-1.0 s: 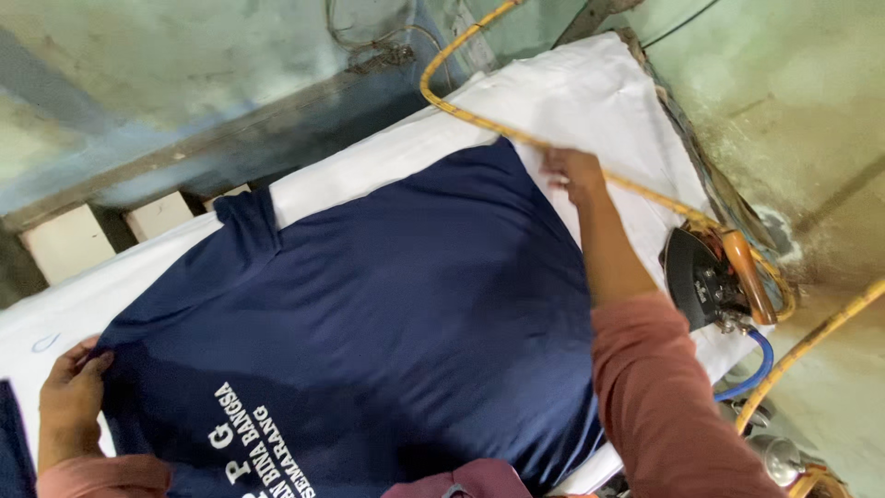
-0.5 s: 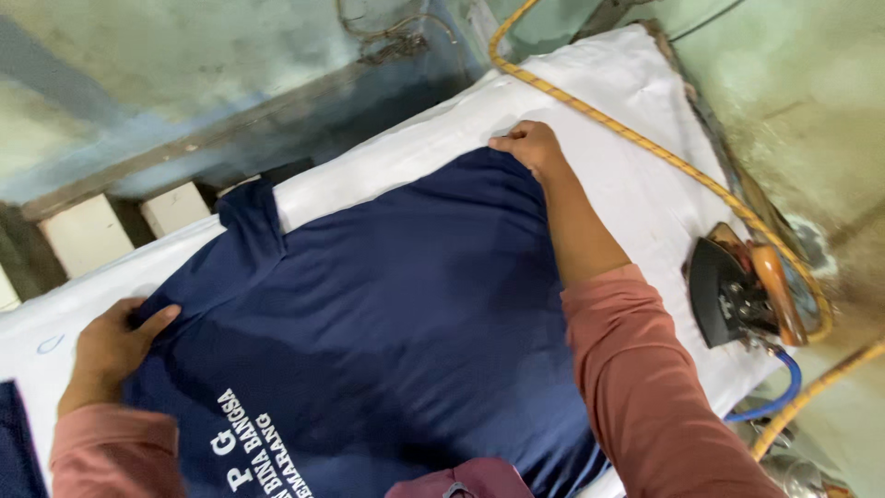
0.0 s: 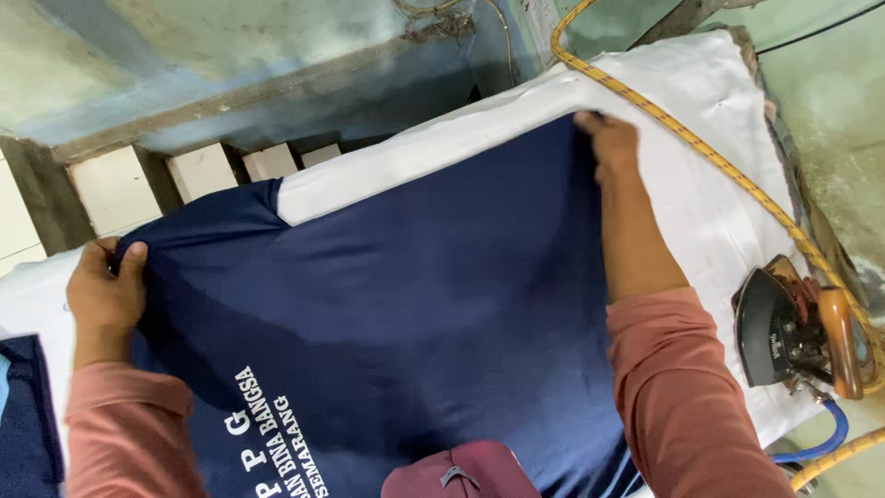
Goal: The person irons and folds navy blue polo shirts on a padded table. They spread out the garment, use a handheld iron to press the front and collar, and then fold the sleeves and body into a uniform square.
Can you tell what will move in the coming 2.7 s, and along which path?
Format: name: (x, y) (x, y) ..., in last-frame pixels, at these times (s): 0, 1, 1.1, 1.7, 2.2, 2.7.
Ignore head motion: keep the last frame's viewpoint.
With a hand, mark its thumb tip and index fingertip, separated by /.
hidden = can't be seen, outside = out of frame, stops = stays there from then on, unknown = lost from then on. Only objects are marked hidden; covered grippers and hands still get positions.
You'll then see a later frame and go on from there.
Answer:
navy polo shirt with white lettering: (394, 325) (400, 340) (410, 344) (427, 355) (431, 407) (436, 403)
left hand: (146, 248)/(133, 255) (236, 395)/(185, 372) (269, 428)/(219, 403) outside/(486, 497) outside outside
right hand: (573, 122)/(589, 129) (595, 232)/(605, 195) (631, 254)/(646, 221) (698, 453)/(707, 452) (671, 440)/(691, 407) (652, 438)/(678, 401)

